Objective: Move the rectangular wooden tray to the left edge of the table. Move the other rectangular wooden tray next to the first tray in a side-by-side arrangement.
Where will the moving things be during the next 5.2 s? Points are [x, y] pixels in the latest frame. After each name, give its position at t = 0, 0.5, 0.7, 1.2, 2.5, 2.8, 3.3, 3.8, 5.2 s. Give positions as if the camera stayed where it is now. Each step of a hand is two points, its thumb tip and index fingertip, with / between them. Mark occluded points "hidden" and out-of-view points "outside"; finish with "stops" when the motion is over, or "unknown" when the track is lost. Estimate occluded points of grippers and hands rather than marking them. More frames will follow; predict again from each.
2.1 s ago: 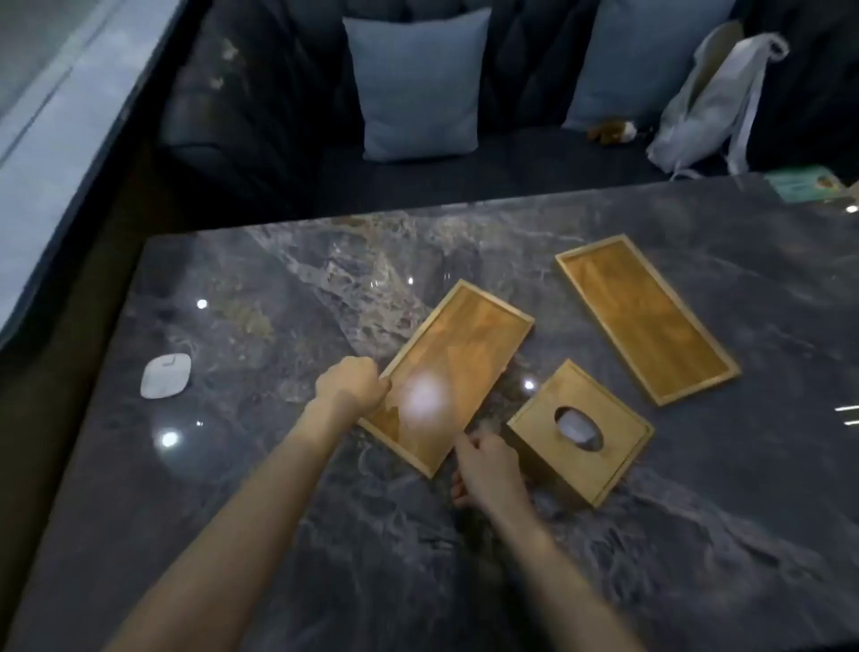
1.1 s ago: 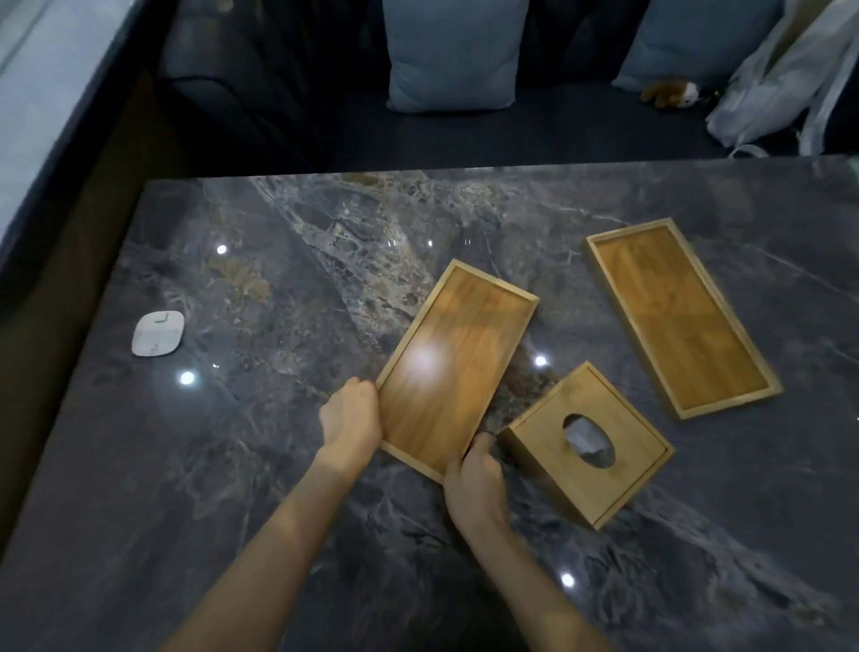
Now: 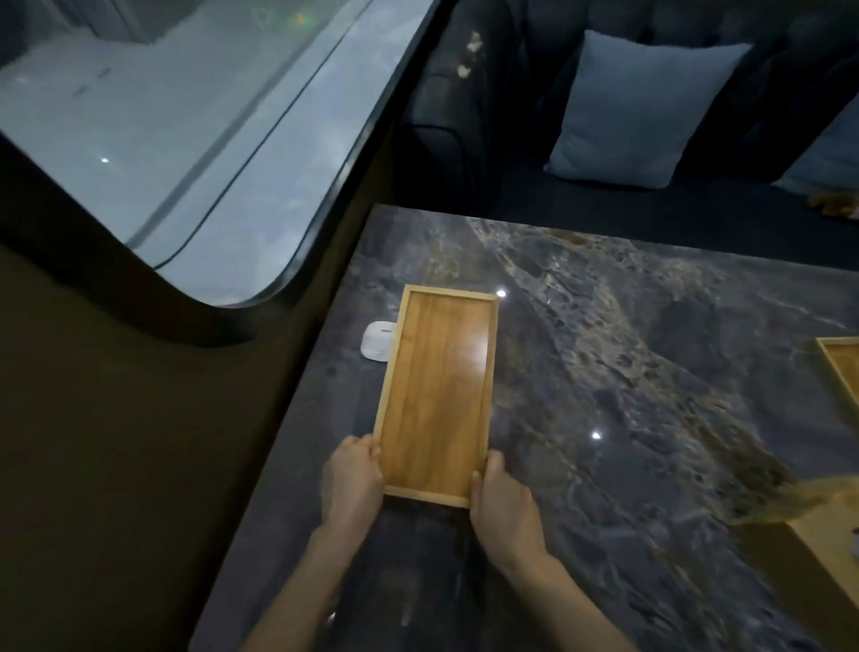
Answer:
rectangular wooden tray: [439, 391] [379, 389] [371, 390] [360, 391] [360, 389] [359, 388] [358, 387] [349, 386] [349, 386]
rectangular wooden tray: [843, 366] [843, 366] [843, 366] [843, 366] [843, 366] [843, 366] [843, 366] [843, 366] outside
left hand: [369, 439]/[376, 451] [309, 435]/[315, 437] [300, 433]/[306, 437] [288, 434]/[289, 434] [284, 437]/[288, 429] [285, 437]/[289, 430] [310, 420]/[295, 398] [516, 383]/[492, 393] outside/[843, 427]
right hand: [475, 467]/[476, 470] [402, 452]/[410, 452] [391, 452]/[396, 458] [378, 455]/[379, 462] [371, 456]/[376, 462] [373, 453]/[378, 459] [375, 454]/[388, 457] [595, 433]/[585, 429] outside

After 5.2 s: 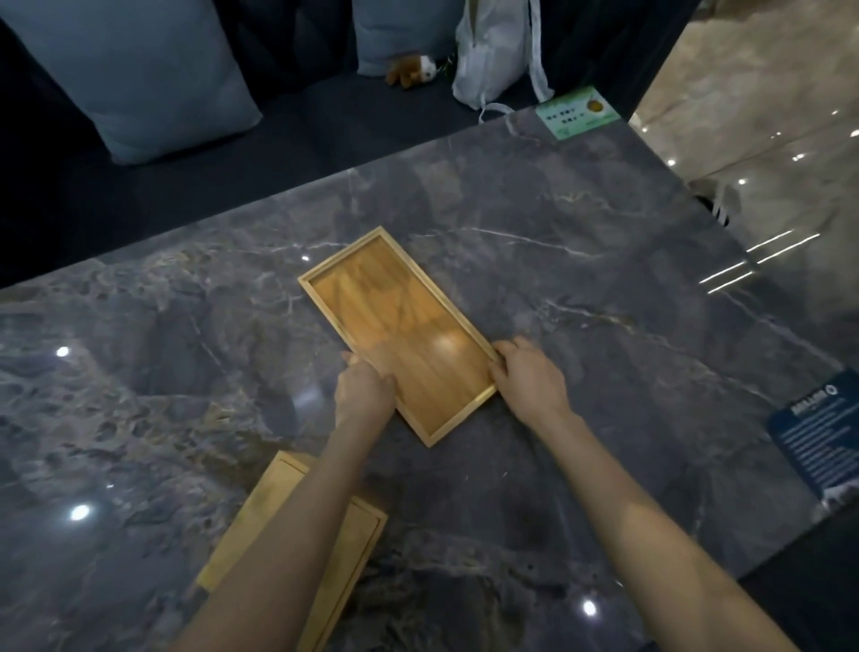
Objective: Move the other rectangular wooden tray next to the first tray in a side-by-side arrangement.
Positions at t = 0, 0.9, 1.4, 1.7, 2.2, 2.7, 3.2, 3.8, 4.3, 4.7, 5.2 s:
rectangular wooden tray: [403, 333] [340, 303] [9, 435] outside outside outside outside outside outside outside outside
left hand: [386, 376]/[345, 358] [316, 344]/[316, 331] [38, 468]/[43, 459] outside outside outside outside outside outside outside outside
right hand: [493, 360]/[494, 352] [466, 333]/[467, 335] [229, 402]/[240, 401] [26, 536]/[55, 522] outside outside outside outside outside outside outside

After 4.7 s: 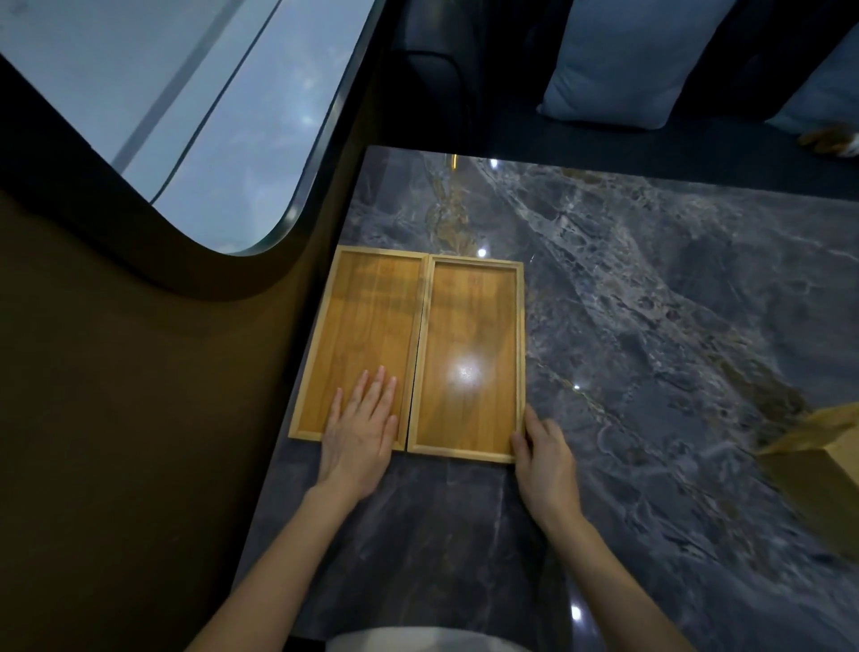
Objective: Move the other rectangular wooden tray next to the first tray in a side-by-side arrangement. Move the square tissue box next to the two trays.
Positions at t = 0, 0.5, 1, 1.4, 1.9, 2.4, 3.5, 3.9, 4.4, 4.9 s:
square wooden tissue box: [823, 470] [823, 470] [823, 470] [823, 470] [823, 470] [854, 478] [733, 445] [523, 455] [349, 515] [320, 520]
left hand: [395, 415]/[389, 371] [397, 422]/[404, 385] [395, 425]/[407, 374] [402, 414]/[413, 374] [586, 393]/[560, 403] outside/[836, 434] [773, 440]/[761, 422] [514, 463]/[519, 446] [297, 530]/[302, 480] [268, 516]/[278, 477]
right hand: [517, 428]/[527, 396] [516, 430]/[526, 399] [516, 430]/[527, 400] [517, 431]/[521, 406] [681, 436]/[670, 445] outside [854, 480]/[805, 501] [594, 492]/[580, 541] [372, 550]/[371, 601] [337, 568]/[328, 597]

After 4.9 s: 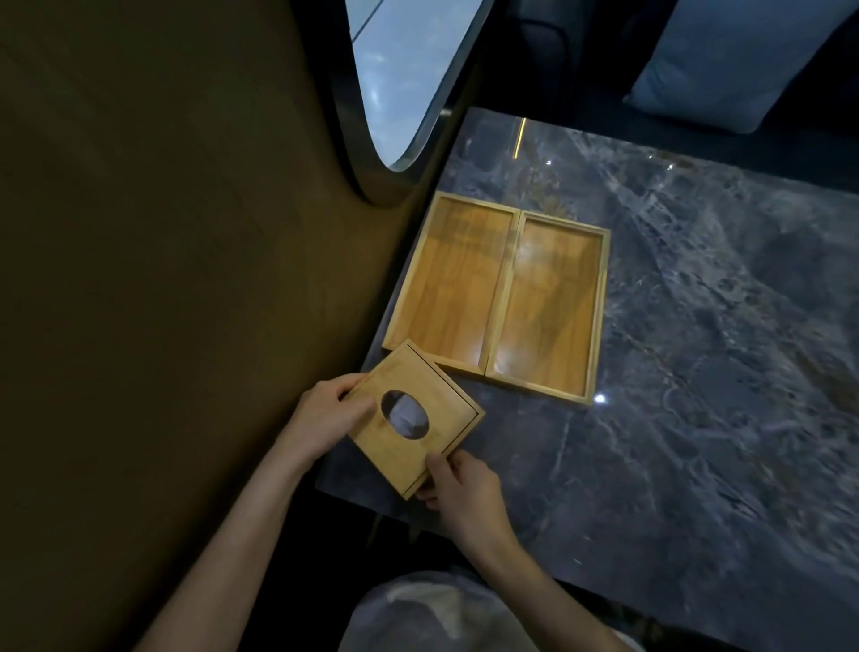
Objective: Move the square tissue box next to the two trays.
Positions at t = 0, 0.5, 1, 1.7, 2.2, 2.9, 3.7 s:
square wooden tissue box: [407, 418] [405, 415] [405, 411] [385, 398] [375, 393] stops
left hand: [377, 396]/[380, 372] [369, 414]/[328, 391] [414, 464]/[391, 432] [419, 446]/[382, 422] [405, 441]/[372, 412] [407, 441]/[381, 410] [393, 438]/[409, 460]
right hand: [431, 449]/[421, 470] [504, 394]/[484, 418] [472, 359]/[445, 380] [433, 326]/[401, 347] [426, 322]/[397, 340] [427, 313]/[397, 333] [458, 323]/[443, 330]

